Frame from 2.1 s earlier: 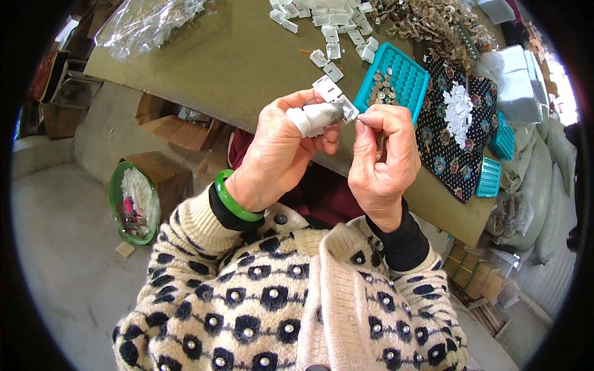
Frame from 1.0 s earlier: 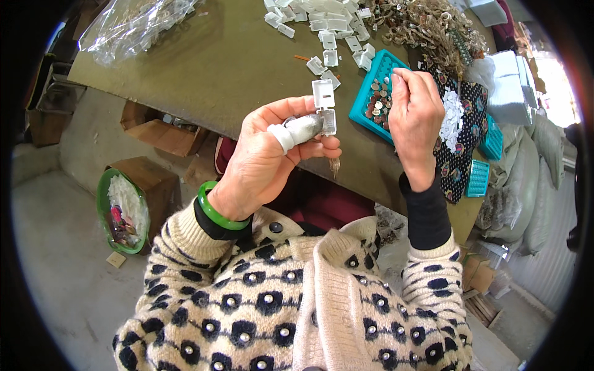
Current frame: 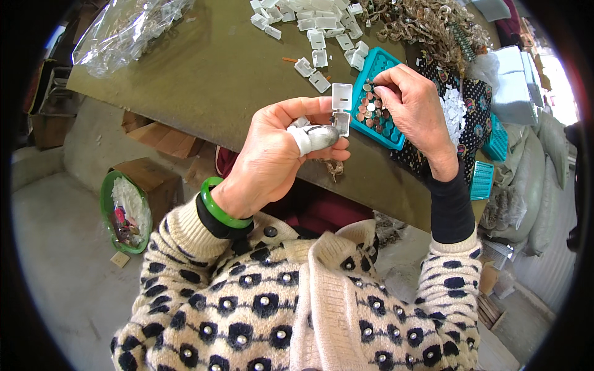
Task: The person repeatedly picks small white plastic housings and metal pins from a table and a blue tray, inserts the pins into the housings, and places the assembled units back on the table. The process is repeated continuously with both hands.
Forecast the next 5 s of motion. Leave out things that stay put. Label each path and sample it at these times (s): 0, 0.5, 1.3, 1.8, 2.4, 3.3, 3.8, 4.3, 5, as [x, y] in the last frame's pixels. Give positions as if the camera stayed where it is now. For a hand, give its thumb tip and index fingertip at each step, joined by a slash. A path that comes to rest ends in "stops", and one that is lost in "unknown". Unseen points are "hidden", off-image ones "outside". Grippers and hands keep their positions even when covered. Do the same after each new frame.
left hand: [330, 126]/[337, 104] [340, 127]/[339, 100] [336, 130]/[338, 109] [321, 110]/[327, 104] [329, 119]/[335, 102] [338, 133]/[341, 114] [324, 122]/[337, 110] [323, 122]/[335, 105] [325, 127]/[335, 114]
right hand: [381, 85]/[381, 81] [374, 110]/[379, 105] [352, 130]/[355, 122] [377, 87]/[372, 78] [369, 108]/[364, 104] [358, 129]/[352, 123] [369, 127]/[367, 115] [362, 119]/[367, 111] [354, 126]/[358, 120]

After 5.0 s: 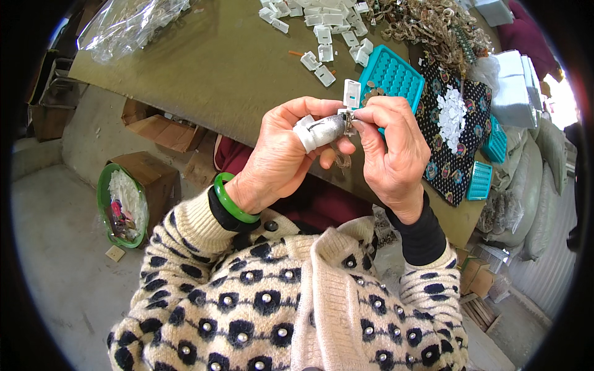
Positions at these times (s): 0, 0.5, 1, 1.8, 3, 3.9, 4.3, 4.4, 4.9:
white hinged plastic housing: [350, 106] [354, 117] [344, 114] [354, 120] [333, 133] [332, 135] [332, 137] [334, 137] [337, 139]
left hand: [330, 119]/[340, 107] [332, 132]/[339, 118] [325, 126]/[333, 113] [331, 122]/[337, 112] [315, 120]/[323, 123] [315, 129]/[325, 118] [316, 130]/[326, 119] [318, 132]/[326, 120] [324, 133]/[333, 122]
right hand: [358, 119]/[363, 112] [358, 126]/[360, 113] [347, 115]/[347, 81] [364, 111]/[372, 106] [330, 142]/[338, 116] [435, 69]/[434, 66] [414, 63]/[416, 56] [414, 63]/[417, 58] [440, 61]/[441, 60]

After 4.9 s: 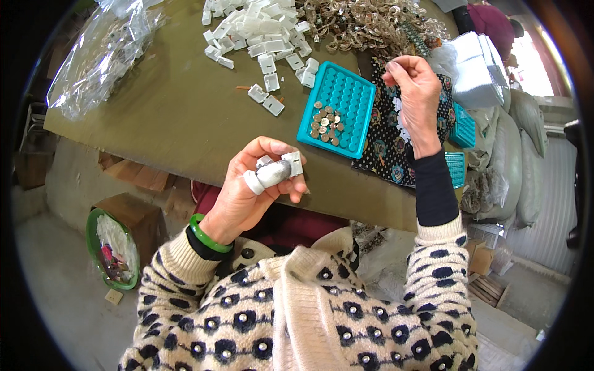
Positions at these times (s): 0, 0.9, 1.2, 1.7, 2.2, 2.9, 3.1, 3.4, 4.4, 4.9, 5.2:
white hinged plastic housing: [292, 164] [294, 160] [295, 163] [300, 163] [291, 162] [278, 159] [272, 152] [268, 152] [268, 147] [275, 147] [278, 149]
left hand: [279, 161]/[287, 148] [275, 153]/[293, 142] [279, 155]/[294, 148] [284, 153]/[297, 150] [272, 150]/[289, 151] [263, 145]/[276, 145] [255, 141]/[271, 142] [246, 140]/[268, 142] [250, 136]/[266, 131] [256, 143]/[273, 130] [259, 145]/[276, 133]
right hand: [389, 63]/[390, 61] [310, 157]/[302, 150] [310, 158]/[308, 152] [313, 158]/[312, 154] [303, 153]/[306, 152] [291, 153]/[289, 152] [287, 143]/[286, 142] [281, 143]/[282, 145] [279, 100]/[286, 95] [284, 140]/[283, 137] [291, 142]/[289, 139]

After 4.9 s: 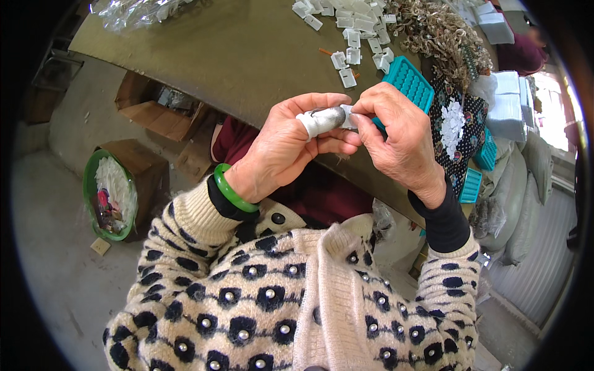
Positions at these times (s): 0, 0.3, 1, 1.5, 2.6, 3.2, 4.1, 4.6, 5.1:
white hinged plastic housing: [343, 69] [343, 69] [343, 69] [343, 69] [341, 66] [332, 71] [354, 89] [351, 76] [352, 38]
coiled wire with small circuit board: hidden hidden hidden hidden hidden hidden [439, 43] [451, 51] [382, 65]
left hand: [332, 107]/[347, 100] [335, 110]/[350, 104] [336, 108]/[347, 105] [335, 110]/[348, 106] outside [294, 47]/[297, 49] [349, 101]/[349, 90] [354, 89]/[351, 85] [361, 59]/[353, 52]
right hand: [359, 113]/[362, 109] [364, 117]/[365, 113] [361, 116]/[364, 114] [364, 117]/[368, 114] [341, 84]/[348, 82] [342, 84]/[347, 85] [440, 39]/[447, 42] [461, 40]/[460, 41] [412, 69]/[412, 60]

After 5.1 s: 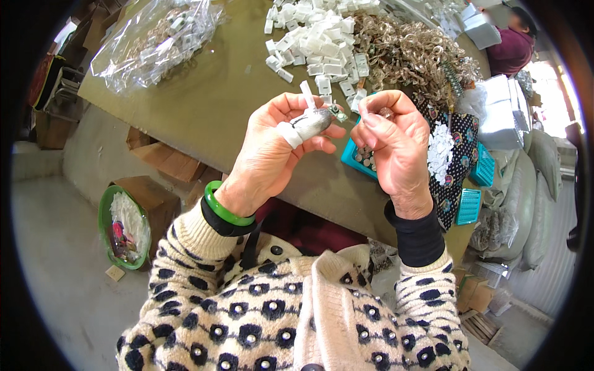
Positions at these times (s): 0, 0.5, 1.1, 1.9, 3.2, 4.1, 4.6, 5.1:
white hinged plastic housing: [308, 97] [306, 131] [320, 150] [313, 149] [335, 149] [323, 150] [315, 154] [315, 150]
coiled wire with small circuit board: [342, 115] [336, 145] [341, 158] [336, 161] [347, 161] [362, 191] [353, 181] [328, 193]
left hand: [320, 114]/[316, 106] [323, 146]/[311, 124] [334, 161]/[315, 147] [326, 162]/[312, 150] [323, 161]/[332, 137] [322, 167]/[321, 148] [305, 156]/[314, 149] [309, 161]/[319, 140]
right hand: [370, 113]/[371, 103] [340, 152]/[349, 150] [350, 164]/[355, 163] [338, 165]/[341, 153] [352, 164]/[359, 164] [342, 174]/[343, 170] [334, 167]/[337, 165] [336, 171]/[339, 164]

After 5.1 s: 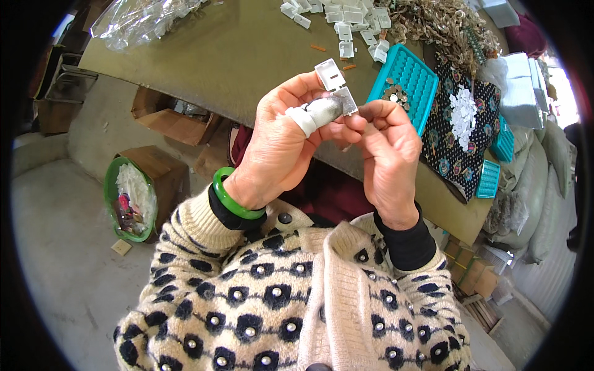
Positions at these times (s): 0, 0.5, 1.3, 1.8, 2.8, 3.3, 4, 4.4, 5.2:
white hinged plastic housing: [337, 87] [368, 105] [346, 104] [355, 101] [376, 98] [372, 103] [373, 93] [378, 96] [388, 114]
coiled wire with small circuit board: [351, 141] [348, 144] [345, 150] [351, 148] [362, 150] [367, 151] [350, 142] [357, 144] hidden
left hand: [329, 98]/[341, 80] [353, 130]/[362, 112] [341, 116]/[343, 107] [349, 113]/[354, 100] [370, 119]/[371, 96] [365, 121]/[365, 106] [356, 101]/[367, 87] [359, 102]/[371, 90] [369, 125]/[376, 111]
right hand: [358, 118]/[362, 110] [364, 117]/[365, 109] [400, 78]/[405, 77] [409, 97]/[407, 90] [387, 122]/[387, 104] [387, 121]/[389, 111] [407, 91]/[408, 85] [393, 108]/[399, 102] [391, 123]/[396, 111]

